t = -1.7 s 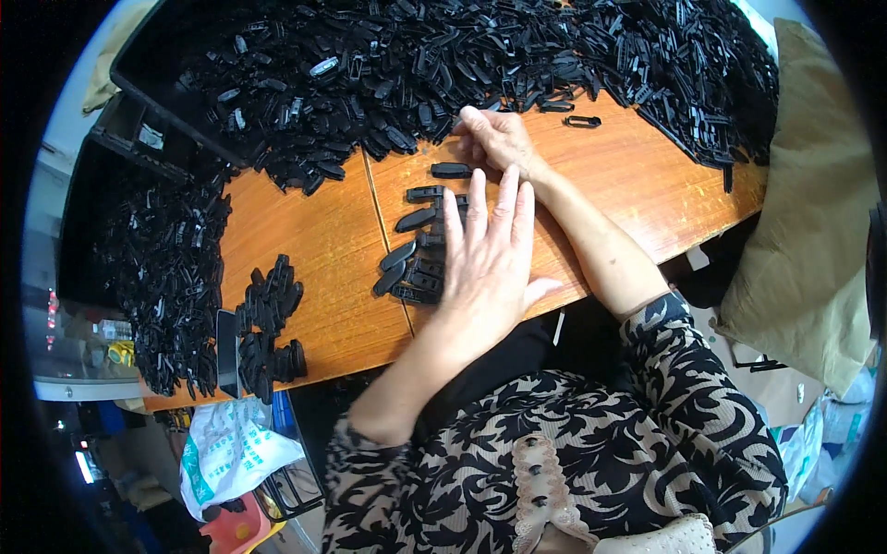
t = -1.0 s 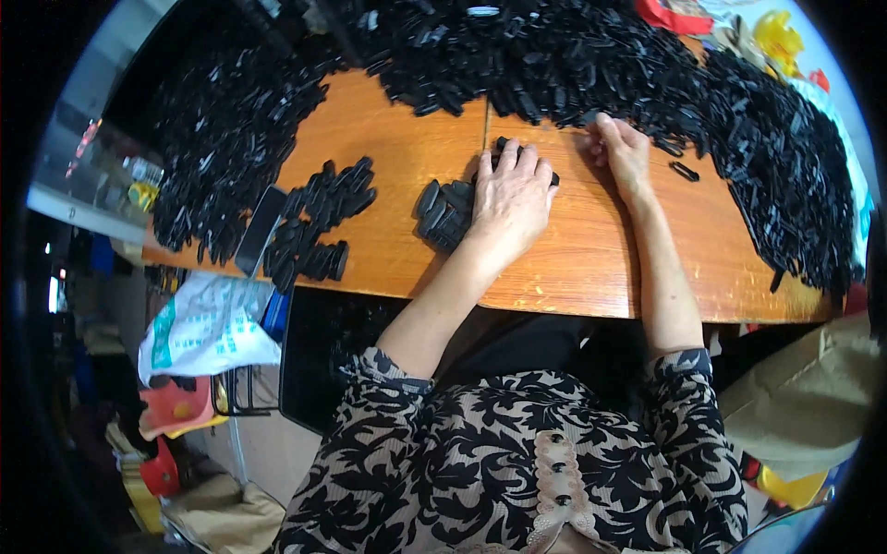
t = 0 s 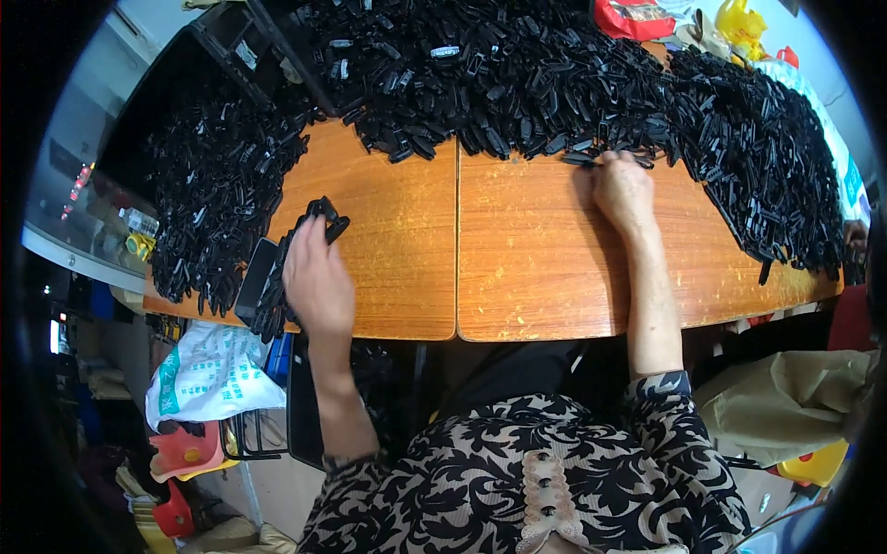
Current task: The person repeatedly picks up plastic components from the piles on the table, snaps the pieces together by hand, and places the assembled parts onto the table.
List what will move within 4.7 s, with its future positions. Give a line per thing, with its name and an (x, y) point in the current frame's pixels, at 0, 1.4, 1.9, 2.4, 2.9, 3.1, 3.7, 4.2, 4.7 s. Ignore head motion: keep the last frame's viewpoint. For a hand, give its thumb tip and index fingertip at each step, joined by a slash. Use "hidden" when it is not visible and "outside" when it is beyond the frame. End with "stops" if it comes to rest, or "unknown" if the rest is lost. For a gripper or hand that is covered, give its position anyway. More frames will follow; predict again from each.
black plastic clip: hidden (456, 165) (513, 186) (519, 201) (521, 202) (515, 190) hidden hidden hidden
left hand: (341, 243)/(326, 218) (458, 188)/(449, 177) (520, 206)/(517, 184) (523, 215)/(527, 196) (523, 216)/(534, 193) (520, 206)/(530, 181) (526, 187)/(510, 180) (511, 202)/(509, 179) (530, 210)/(532, 192)
right hand: (603, 172)/(610, 166) (530, 188)/(535, 197) (527, 188)/(522, 200) (528, 199)/(529, 215) (527, 199)/(524, 217) (525, 190)/(527, 214) (548, 182)/(563, 178) (551, 208)/(531, 192) (533, 189)/(535, 200)

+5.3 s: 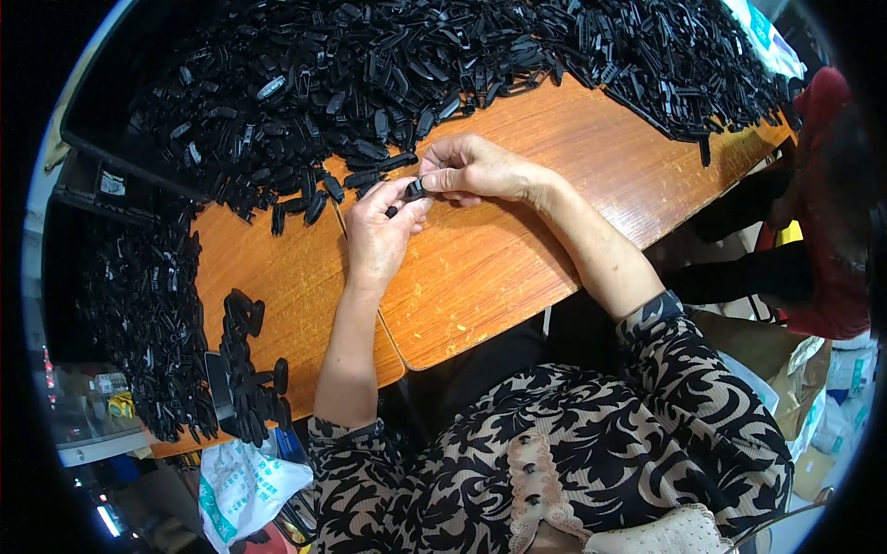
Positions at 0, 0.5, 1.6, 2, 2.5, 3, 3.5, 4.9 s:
black plastic clip: (407, 197) (410, 198) (409, 246) stops
black plastic clip: hidden hidden hidden hidden (342, 199) (350, 219) (368, 220) (394, 203)
left hand: (428, 201)/(423, 180) (420, 205)/(418, 179) (353, 192)/(352, 167) (362, 191)/(365, 175) (312, 197)/(319, 176) (343, 206)/(353, 188) (375, 230)/(355, 229) (407, 214)/(400, 184)
right hand: (419, 176)/(423, 186) (419, 192)/(428, 196) (496, 95)/(497, 85) (523, 93)/(530, 86) (496, 112)/(484, 94) (463, 150)/(464, 148) (428, 195)/(434, 177) (400, 202)/(420, 213)

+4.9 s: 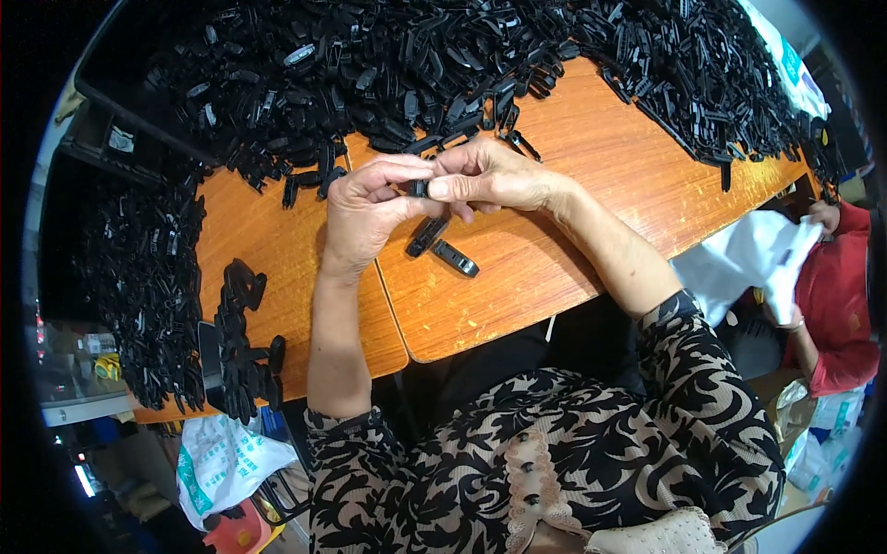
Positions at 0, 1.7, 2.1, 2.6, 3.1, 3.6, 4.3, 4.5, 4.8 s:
black plastic clip: (417, 188) (391, 251) stops
black plastic clip: hidden (418, 189) (418, 190) (418, 198) (428, 234) stops
black plastic clip: hidden hidden hidden (416, 170) (409, 176) (403, 182) (412, 186) (421, 187) (422, 192)
right hand: (426, 188)/(442, 202) (429, 178)/(432, 179) (426, 182)/(447, 200) (421, 194)/(439, 214) (432, 174)/(461, 172) (478, 160)/(462, 141) (445, 156)/(438, 162) (428, 182)/(436, 192) (427, 188)/(450, 200)

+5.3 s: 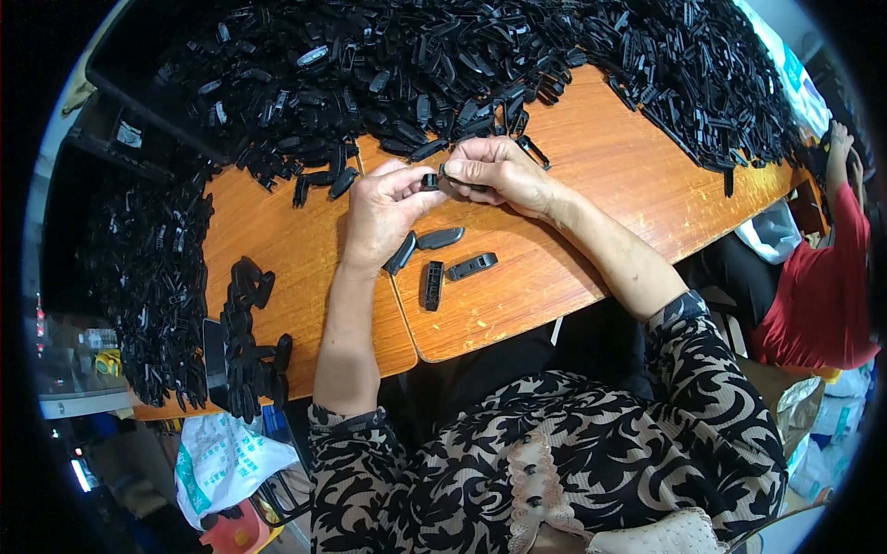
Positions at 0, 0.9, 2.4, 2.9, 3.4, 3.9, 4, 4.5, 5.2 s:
black plastic clip: (430, 181) (444, 191) (447, 257) stops
black plastic clip: (342, 181) (342, 181) (432, 179) (437, 188) (435, 208) hidden hidden hidden hidden
black plastic clip: hidden hidden hidden hidden (381, 155) (365, 172) (376, 161) (428, 181) (436, 184)
left hand: (441, 198)/(438, 172) (449, 207)/(450, 182) (439, 192)/(430, 176) (446, 200)/(440, 186) (349, 165)/(346, 147) (360, 183)/(360, 162) (373, 176)/(376, 151) (429, 197)/(424, 178) (442, 199)/(440, 182)
right hand: (446, 162)/(457, 183) (439, 190)/(460, 202) (443, 175)/(446, 190) (438, 187)/(460, 206) (433, 218)/(454, 211) (467, 160)/(462, 138) (466, 158)/(462, 137) (444, 174)/(449, 178) (446, 177)/(453, 193)

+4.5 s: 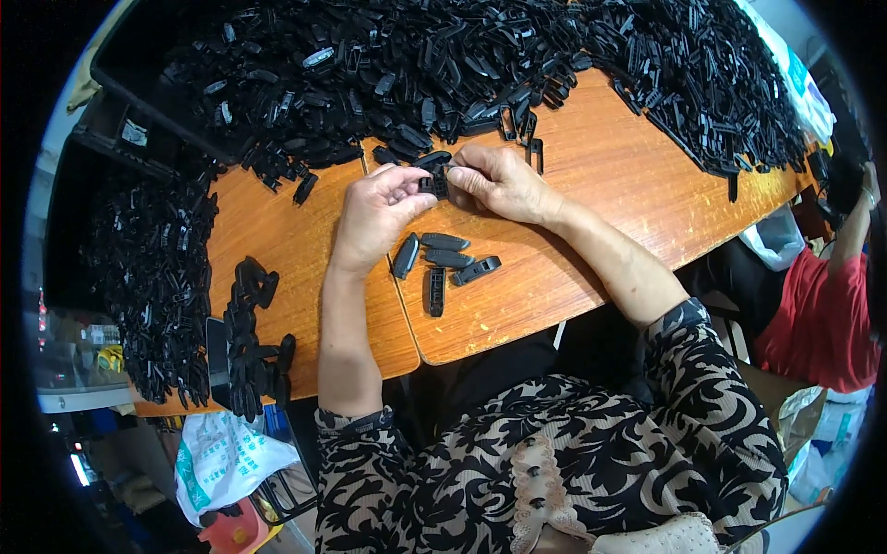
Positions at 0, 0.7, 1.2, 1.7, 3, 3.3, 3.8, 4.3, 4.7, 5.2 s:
black plastic clip: (431, 184) (440, 187) (444, 194) (443, 198) (433, 241) stops
black plastic clip: hidden hidden hidden hidden (397, 174) (428, 181) (442, 185) (422, 193) (434, 203) (449, 217)
black plastic clip: hidden hidden hidden hidden (304, 188) (304, 188) (304, 188) (304, 188) (347, 177) (405, 166)
left hand: (432, 201)/(427, 181) (445, 203)/(443, 186) (450, 207)/(448, 189) (448, 214)/(445, 184) (408, 178)/(401, 156) (438, 193)/(430, 169) (446, 200)/(441, 176) (445, 203)/(446, 175) (313, 172)/(294, 158) (407, 177)/(399, 162)
right hand: (447, 178)/(452, 182) (449, 181)/(456, 197) (444, 190)/(467, 210) (449, 195)/(455, 214) (451, 167)/(455, 165) (447, 172)/(447, 178) (443, 180)/(461, 184) (441, 186)/(445, 196) (430, 214)/(461, 202) (541, 139)/(527, 134)

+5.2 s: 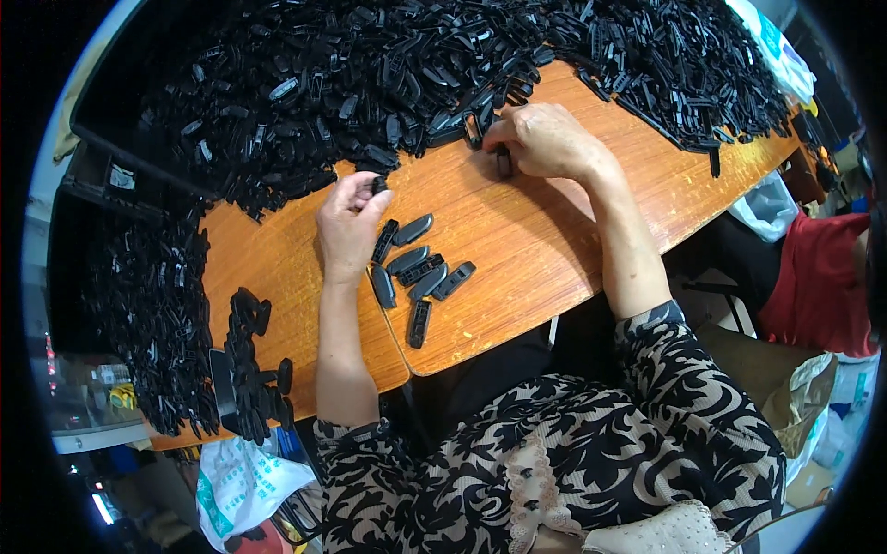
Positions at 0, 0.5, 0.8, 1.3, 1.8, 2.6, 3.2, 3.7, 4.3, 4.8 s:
black plastic clip: (377, 184) (398, 194) (400, 196) (403, 200) (399, 202) (438, 222) stops
black plastic clip: hidden hidden hidden hidden hidden (360, 179) (374, 183) (410, 186) (410, 191) (414, 195)
black plastic loop insert: (504, 162) (429, 179) (432, 184) (415, 199) hidden hidden hidden hidden hidden hidden
black plastic loop insert: hidden hidden hidden hidden (469, 131) (462, 146) (421, 182) (421, 184) (424, 191) hidden
left hand: (381, 194)/(373, 181) (410, 204)/(403, 188) (413, 208)/(405, 191) (419, 208)/(413, 193) (413, 211)/(407, 189) (373, 186)/(366, 176) (374, 196)/(371, 171) (414, 202)/(405, 182) (422, 204)/(416, 184) (424, 205)/(416, 187)
right hand: (509, 140)/(494, 136) (439, 192)/(435, 170) (420, 164)/(424, 186) (410, 195)/(425, 207) (404, 201)/(421, 209) (491, 145)/(475, 128) (431, 192)/(432, 180) (417, 175)/(428, 196) (422, 182)/(425, 199) (416, 189)/(430, 204)

